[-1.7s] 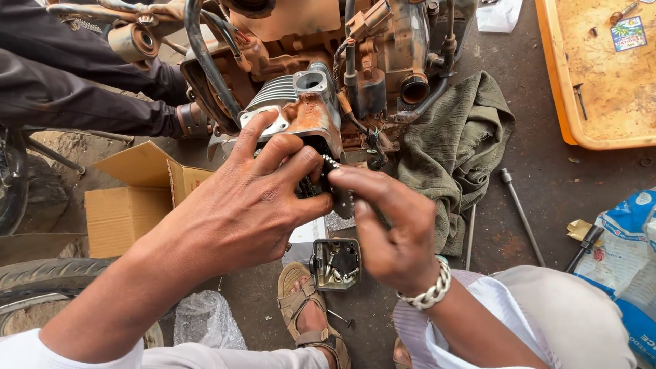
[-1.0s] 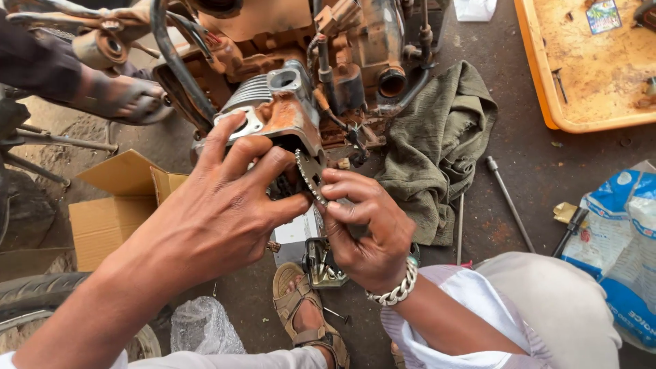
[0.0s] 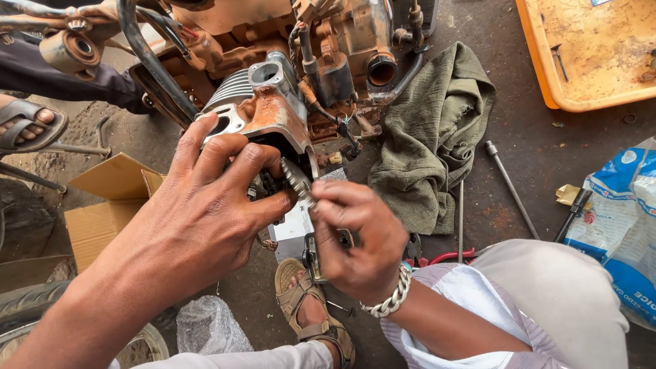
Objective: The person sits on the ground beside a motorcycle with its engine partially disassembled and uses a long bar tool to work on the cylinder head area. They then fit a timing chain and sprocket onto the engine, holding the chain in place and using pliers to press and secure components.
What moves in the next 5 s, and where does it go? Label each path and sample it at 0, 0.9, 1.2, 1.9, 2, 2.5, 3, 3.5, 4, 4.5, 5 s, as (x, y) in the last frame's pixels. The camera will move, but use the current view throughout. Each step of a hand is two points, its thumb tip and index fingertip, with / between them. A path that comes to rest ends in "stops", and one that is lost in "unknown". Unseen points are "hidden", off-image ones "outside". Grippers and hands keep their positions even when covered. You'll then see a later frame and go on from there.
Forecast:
steel timing sprocket: (299, 182) (315, 242) (321, 232) (296, 176) (294, 172) (299, 173) (300, 171) (301, 170) (292, 177) (292, 183) (294, 185)
metal timing chain: (269, 182) (270, 185) (275, 181) (277, 187) (279, 187) (286, 176) (289, 169) (291, 177) (285, 177) (287, 187) (289, 189)
left hand: (249, 223)/(279, 204) (246, 229)/(290, 202) (250, 232)/(289, 202) (250, 230)/(294, 202) (253, 228)/(294, 199) (261, 222)/(298, 199) (267, 218)/(298, 193) (258, 224)/(302, 192) (272, 225)/(297, 198) (290, 223)/(300, 188) (301, 219)/(291, 184)
right hand: (316, 207)/(325, 205) (337, 242)/(349, 248) (336, 233)/(350, 234) (308, 188)/(310, 180) (309, 185)/(309, 178) (307, 199)/(319, 192) (308, 199)/(324, 197) (314, 195)/(319, 184) (316, 191)/(310, 177) (318, 197)/(316, 187) (321, 197)/(320, 195)

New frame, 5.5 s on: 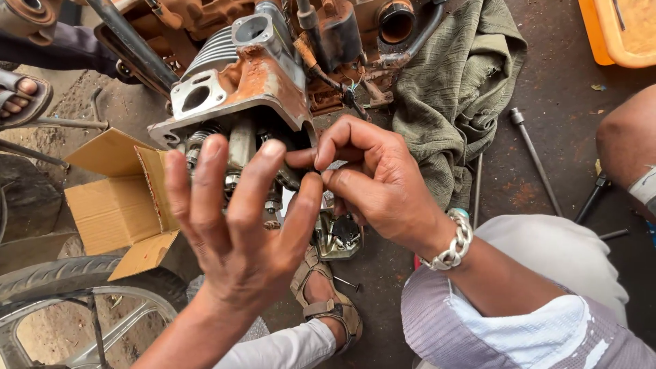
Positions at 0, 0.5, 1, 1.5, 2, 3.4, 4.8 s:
steel timing sprocket: (287, 169) (285, 157) (285, 153) (258, 138) (263, 143) (281, 144) hidden
metal timing chain: (282, 172) (276, 154) (279, 153) (250, 134) (256, 140) (274, 144) hidden
left hand: (305, 187)/(304, 173) (302, 198)/(263, 175) (301, 162)/(282, 174) (269, 147)/(256, 153) (271, 149)/(260, 150) (300, 165)/(274, 159) unknown
right hand: (330, 173)/(329, 165) (326, 180)/(324, 171) (331, 179)/(321, 153) (297, 188)/(295, 147) (279, 181)/(294, 141) (314, 155)/(299, 142) (472, 264)/(474, 235)

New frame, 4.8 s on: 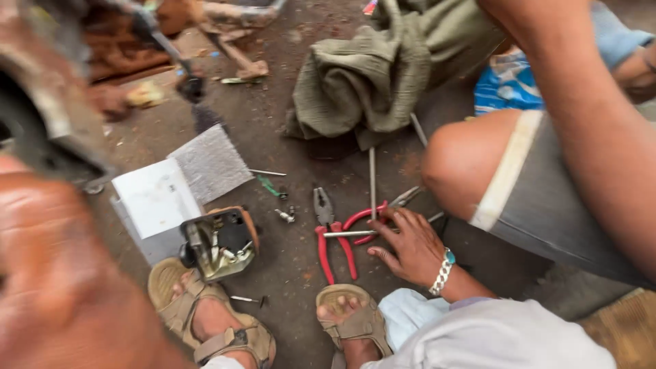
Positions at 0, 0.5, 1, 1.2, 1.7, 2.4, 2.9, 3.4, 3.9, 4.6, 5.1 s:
red-handled needle-nose pliers: (381, 212) (381, 212) (381, 212) (381, 212) (381, 212) (335, 215) (318, 212) hidden hidden hidden hidden
right hand: (371, 254)/(369, 224) (373, 205)/(385, 221) (368, 180)/(381, 191) (357, 174)/(374, 181) (360, 159)/(376, 164) (384, 108)/(403, 85) outside (184, 173)/(123, 88) (150, 100)/(173, 113) outside/(87, 4) (158, 46)/(141, 34)

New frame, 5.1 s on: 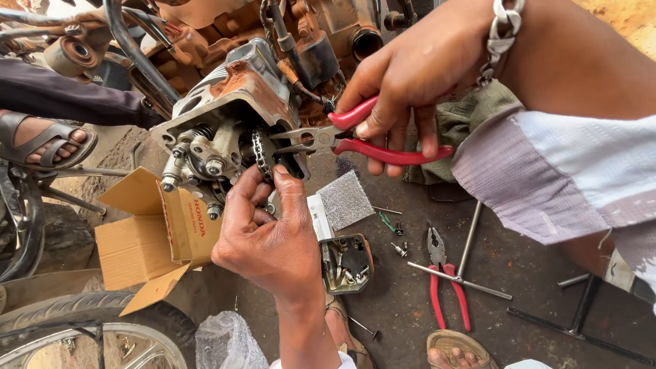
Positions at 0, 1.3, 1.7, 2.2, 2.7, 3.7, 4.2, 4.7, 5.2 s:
steel timing sprocket: (265, 156) (257, 155) (255, 155) (257, 154) (258, 155) (270, 150) (261, 149) stops
metal timing chain: (259, 153) (249, 149) (248, 147) (251, 151) (252, 151) (259, 148) (247, 148) (240, 145) (241, 144)
red-handled needle-nose pliers: (340, 138) (340, 154) (336, 159) (340, 160) (342, 162) (354, 153) (376, 139) (345, 118) (342, 121)
left hand: (281, 172)/(263, 166) (270, 173)/(248, 167) (271, 173)/(251, 160) (277, 177)/(262, 171) (266, 165)/(246, 165) (291, 165)/(258, 165) (272, 167)/(249, 195) (264, 162)/(243, 203) (262, 170)/(242, 215)
right hand: (368, 132)/(350, 124) (377, 173)/(320, 156) (377, 173)/(319, 148) (378, 180)/(324, 163) (381, 188)/(319, 160) (388, 179)/(337, 166) (388, 170)/(328, 147) (376, 155)/(313, 123) (362, 156)/(317, 128)

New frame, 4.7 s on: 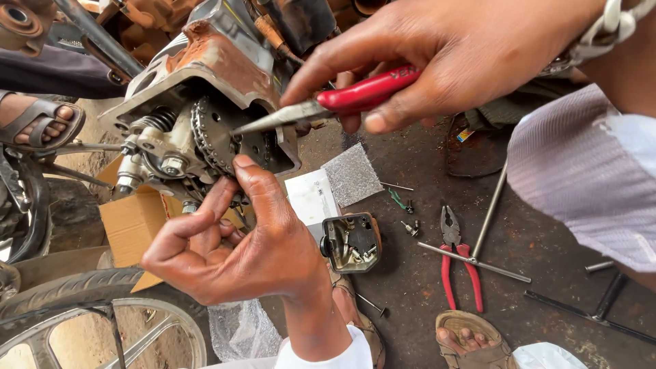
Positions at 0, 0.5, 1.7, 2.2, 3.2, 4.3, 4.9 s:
steel timing sprocket: (226, 138) (229, 138) (229, 131) (230, 126) (221, 141) (227, 151) (232, 150)
metal timing chain: (203, 140) (205, 138) (200, 130) (201, 125) (195, 142) (207, 151) (209, 133)
red-handled needle-nose pliers: (326, 106) (327, 114) (323, 100) (323, 112) (327, 115) (322, 132) (329, 134)
left hand: (237, 158)/(213, 213) (235, 169)/(214, 226) (225, 154)/(193, 203) (236, 145)/(153, 152) (235, 156)/(146, 163) (246, 169)/(195, 192) (248, 166)/(212, 154)
right hand: (374, 143)/(292, 105) (358, 144)/(302, 109) (367, 120)/(298, 92) (364, 128)/(294, 99) (348, 142)/(302, 94) (414, 127)/(308, 101) (401, 133)/(318, 103)

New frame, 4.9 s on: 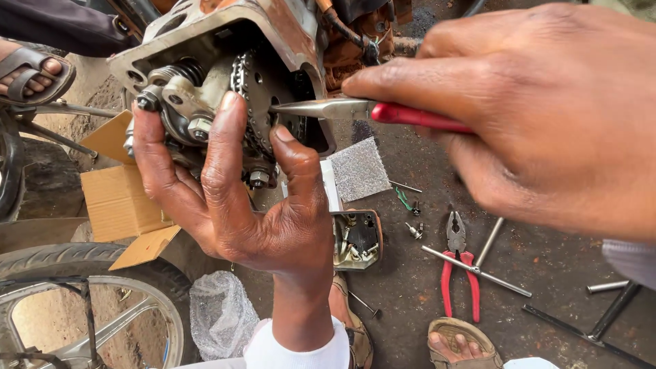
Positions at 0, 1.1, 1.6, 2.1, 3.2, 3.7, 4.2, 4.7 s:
steel timing sprocket: (262, 109) (268, 92) (271, 86) (266, 73) (281, 75) (288, 96) (307, 70) (284, 61)
metal timing chain: (239, 82) (241, 90) (255, 81) (235, 67) (253, 68) (270, 89) (304, 64) (286, 53)
red-handled needle-nose pliers: (371, 111) (432, 114) (443, 93) (393, 81) (377, 78) (370, 82) (392, 74) (391, 56)
left hand: (276, 132)/(239, 109) (270, 128)/(264, 150) (289, 117)/(280, 135) (276, 113)/(275, 146) (289, 117)/(273, 133) (306, 149)/(275, 148) (330, 117)/(295, 126) (323, 108)/(280, 116)
right hand: (456, 121)/(365, 73) (469, 127)/(415, 84) (485, 111)/(419, 59) (449, 86)/(380, 35) (422, 85)/(355, 42) (443, 91)/(354, 48) (442, 70)/(361, 54) (445, 35)/(366, 36)

